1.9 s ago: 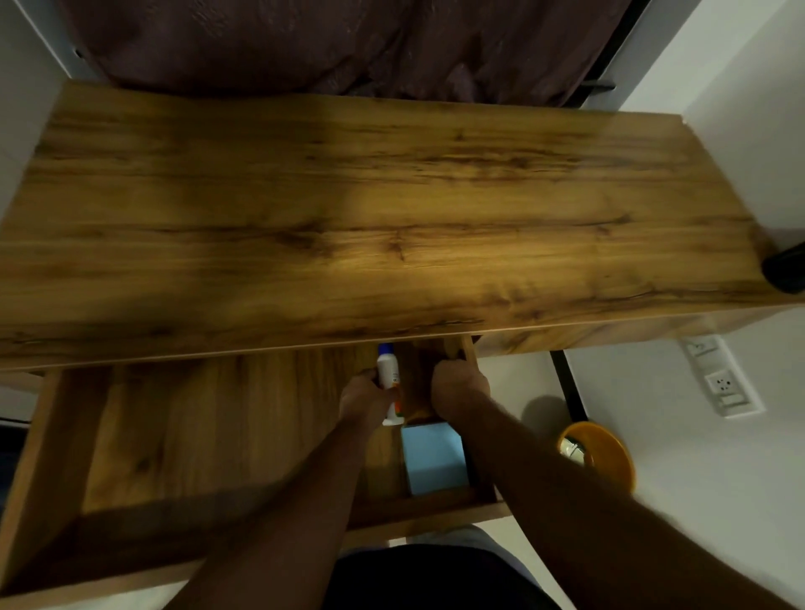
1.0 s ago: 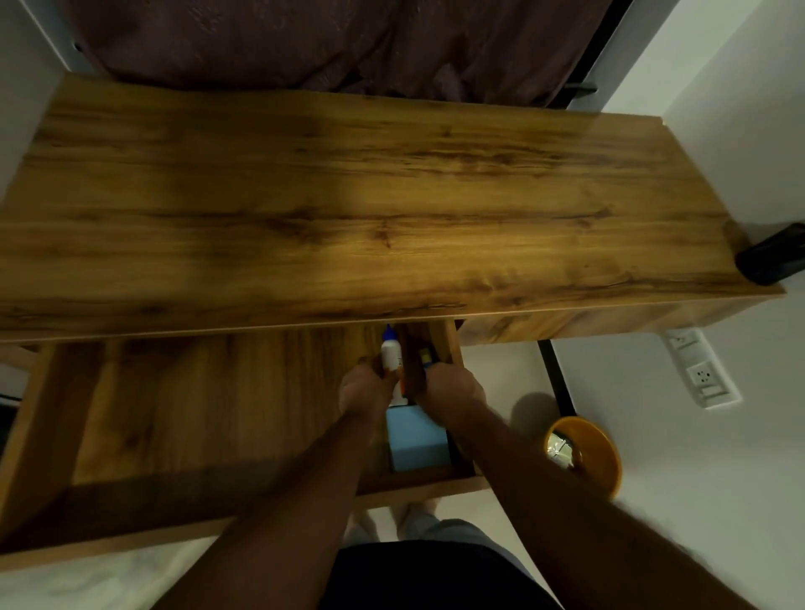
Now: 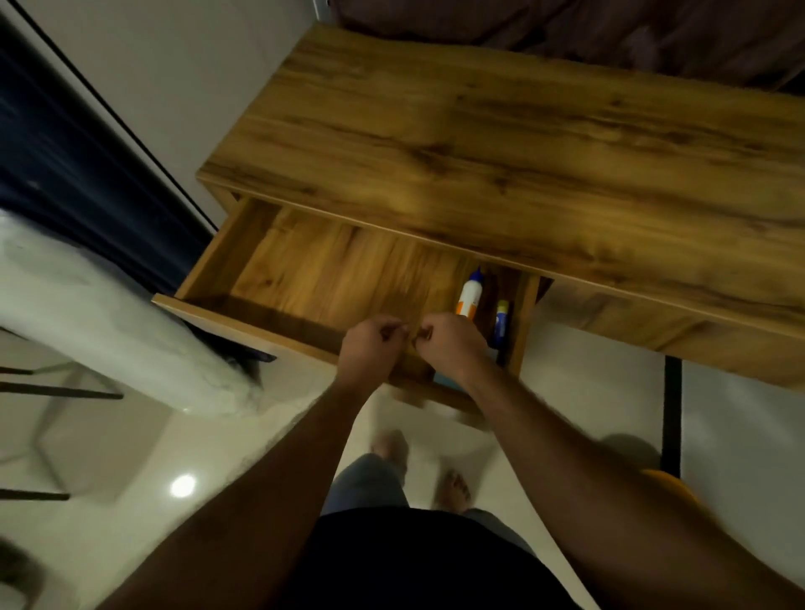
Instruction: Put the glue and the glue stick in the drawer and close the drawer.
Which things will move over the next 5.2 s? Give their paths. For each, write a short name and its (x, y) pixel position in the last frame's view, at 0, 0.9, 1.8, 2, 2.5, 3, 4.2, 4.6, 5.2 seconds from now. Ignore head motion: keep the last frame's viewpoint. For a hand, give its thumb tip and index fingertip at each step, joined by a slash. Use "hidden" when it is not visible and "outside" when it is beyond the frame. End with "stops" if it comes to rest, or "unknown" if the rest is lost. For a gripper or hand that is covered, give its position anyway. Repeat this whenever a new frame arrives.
small red keychain: hidden hidden (346, 553) (346, 553) (346, 553) (346, 553) (420, 590) outside outside
left hand: (403, 325)/(408, 326) (327, 418)/(335, 411) outside outside outside (338, 570)/(349, 561) (418, 590)/(421, 592) (428, 591)/(422, 592) outside
right hand: (416, 335)/(420, 340) (378, 440)/(376, 441) outside outside outside outside outside outside outside

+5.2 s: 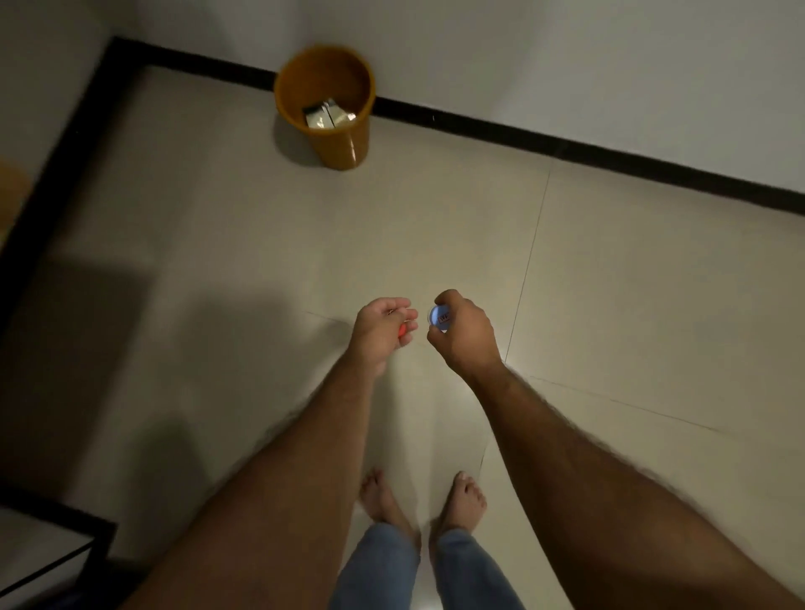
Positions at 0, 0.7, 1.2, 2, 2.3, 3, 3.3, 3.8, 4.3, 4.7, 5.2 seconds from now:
small red keychain: (402, 331) outside hidden outside outside outside outside outside outside outside outside
small round blue container: (440, 317) hidden hidden outside outside outside outside outside stops
left hand: (405, 314)/(409, 306) outside unknown
right hand: (435, 329)/(436, 311) outside unknown

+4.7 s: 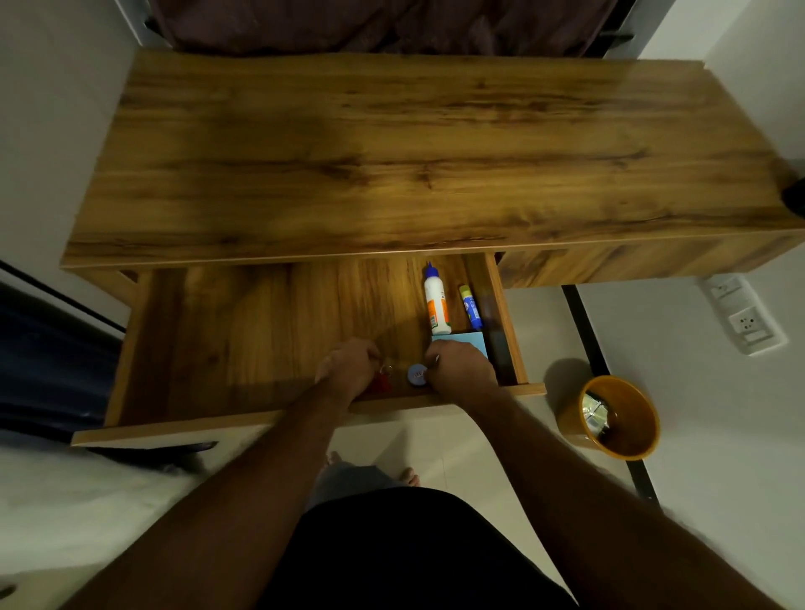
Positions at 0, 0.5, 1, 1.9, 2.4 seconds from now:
wooden drawer: (312, 342) (312, 342) (312, 342) (323, 304) (328, 281)
left hand: (375, 357)/(378, 352) (333, 359)/(333, 357) (290, 430)/(288, 432) (293, 361)/(290, 353) (306, 298)/(295, 258)
right hand: (418, 369)/(428, 362) (370, 364)/(374, 358) (332, 424)/(339, 423) (345, 353)/(350, 339) (342, 308)/(348, 273)

